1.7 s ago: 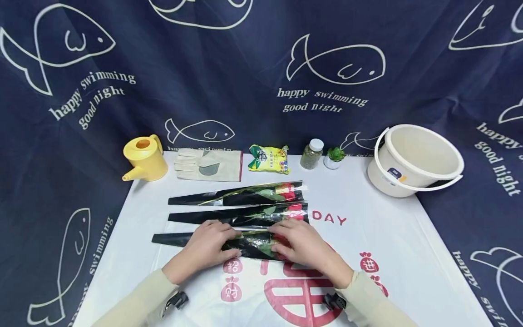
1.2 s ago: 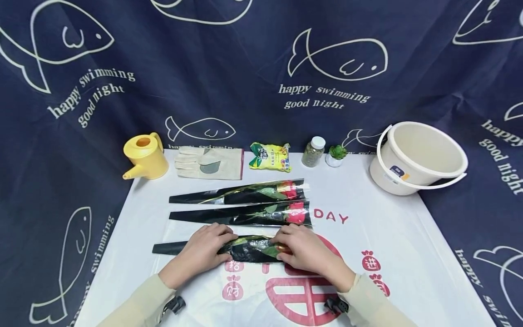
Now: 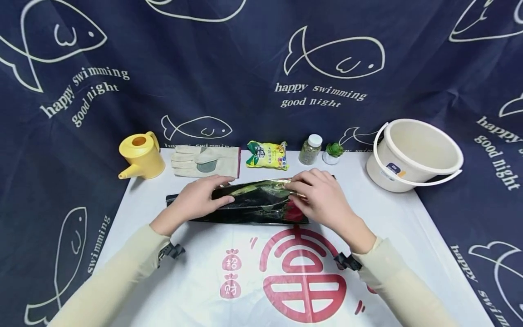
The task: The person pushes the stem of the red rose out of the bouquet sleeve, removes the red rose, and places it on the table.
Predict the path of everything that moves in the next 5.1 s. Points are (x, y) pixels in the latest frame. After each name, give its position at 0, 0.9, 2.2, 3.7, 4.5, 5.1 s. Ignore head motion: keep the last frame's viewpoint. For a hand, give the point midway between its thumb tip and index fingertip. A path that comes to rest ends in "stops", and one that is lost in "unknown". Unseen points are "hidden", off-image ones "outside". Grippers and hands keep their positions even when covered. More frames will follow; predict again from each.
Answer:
black plastic bouquet sleeve: (244, 200) (256, 188) (270, 194) (275, 194) stops
red rose with stem: (268, 193) (269, 182) (287, 185) (302, 181) (304, 180) (311, 178)
left hand: (239, 191) (240, 195) (248, 207) (257, 203) (252, 197) (258, 197)
right hand: (292, 194) (288, 214) (310, 178) (309, 178) (308, 179) (296, 184)

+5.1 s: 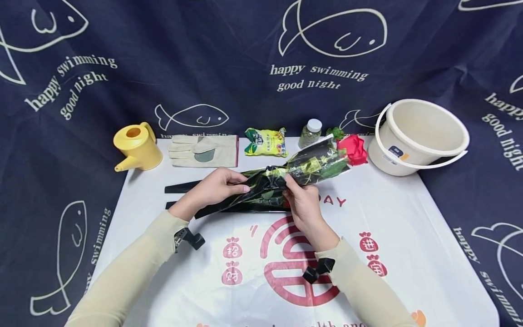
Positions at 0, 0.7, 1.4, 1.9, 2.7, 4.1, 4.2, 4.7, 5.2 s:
black plastic bouquet sleeve: (274, 181) (280, 177) (282, 178) (278, 178) (279, 178) (252, 181) (251, 178) (249, 180) (252, 184)
red rose with stem: (309, 166) (327, 163) (331, 161) (337, 155) (353, 158) (303, 162) (300, 162) (298, 165) (304, 171)
left hand: (255, 187) (249, 190) (249, 192) (254, 193) (249, 191) (233, 192) (230, 192) (228, 194) (230, 198)
right hand: (294, 173) (316, 162) (311, 163) (301, 167) (308, 165) (327, 176) (336, 172) (332, 165) (334, 168)

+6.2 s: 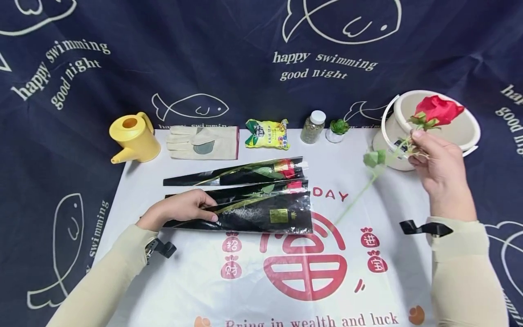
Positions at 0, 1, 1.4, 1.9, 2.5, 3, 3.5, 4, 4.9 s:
black plastic bouquet sleeve: (249, 215) (250, 228) (250, 227) (250, 239) stops
red rose with stem: (391, 157) (373, 197) (374, 197) (379, 195) stops
black plastic bouquet sleeve: (247, 193) (247, 193) (247, 193) (247, 193) (247, 193) (246, 195) (243, 196) (242, 181) (249, 188)
red rose with stem: (265, 190) (265, 190) (265, 190) (265, 190) (265, 190) (264, 193) (262, 195) (262, 180) (270, 180)
left hand: (213, 217) (233, 238) (243, 225) (243, 229) (232, 197) (239, 203) (235, 200) (236, 189) (236, 188)
right hand: (418, 135) (373, 174) (374, 173) (379, 172) (350, 163) (279, 197) (276, 198) (284, 186) (290, 183)

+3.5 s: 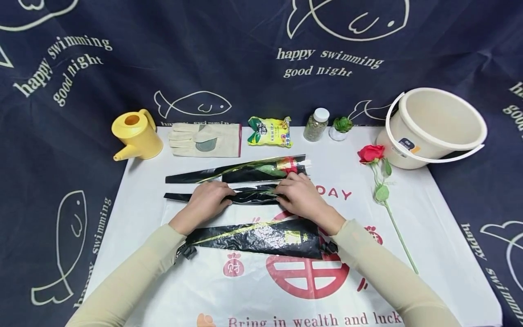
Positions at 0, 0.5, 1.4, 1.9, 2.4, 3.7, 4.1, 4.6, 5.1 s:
black plastic bouquet sleeve: (248, 194) (248, 179) (253, 184) (254, 184) (254, 172) (263, 176) (265, 176) stops
red rose with stem: (266, 193) (266, 178) (274, 178) (277, 177) (275, 163) (282, 170) (284, 169) (290, 166) (291, 164)
left hand: (238, 198) (240, 187) (240, 187) (240, 188) (237, 178) (247, 182) (244, 183) (248, 183) (250, 184)
right hand: (279, 197) (288, 185) (294, 182) (295, 181) (304, 185) (302, 170) (305, 164) (311, 158) (304, 159)

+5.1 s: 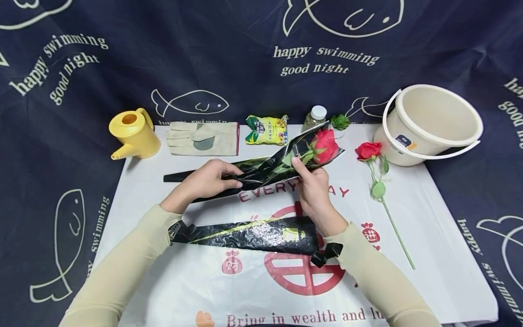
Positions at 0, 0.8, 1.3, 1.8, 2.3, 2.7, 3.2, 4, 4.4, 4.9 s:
red rose with stem: (288, 162) (293, 162) (296, 161) (316, 159) (314, 159) (313, 157) (311, 156) (324, 155) (316, 155) (314, 158)
left hand: (247, 182) (250, 180) (256, 180) (247, 177) (252, 179) (254, 179) (256, 180) (250, 180) (260, 182) (258, 183)
right hand: (301, 156) (295, 164) (286, 165) (307, 157) (311, 156) (300, 160) (289, 166) (303, 160) (297, 161) (285, 167)

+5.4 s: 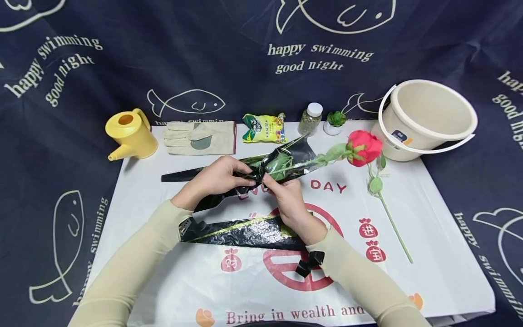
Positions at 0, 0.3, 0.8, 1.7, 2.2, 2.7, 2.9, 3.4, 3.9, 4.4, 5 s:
black plastic bouquet sleeve: (260, 171) (260, 170) (261, 170) (249, 167) (250, 169) (250, 174) (248, 176) (237, 194) (234, 202) (241, 210) (251, 197)
red rose with stem: (314, 161) (318, 159) (320, 160) (294, 155) (296, 158) (296, 164) (299, 160) (336, 145) (350, 183) (358, 190) (362, 197)
left hand: (260, 183) (258, 182) (251, 182) (234, 176) (233, 178) (243, 185) (244, 186) (231, 197) (224, 206) (232, 212) (244, 203)
right hand: (271, 171) (274, 166) (281, 162) (326, 155) (331, 153) (330, 154) (333, 149) (358, 115) (352, 160) (359, 169) (312, 174)

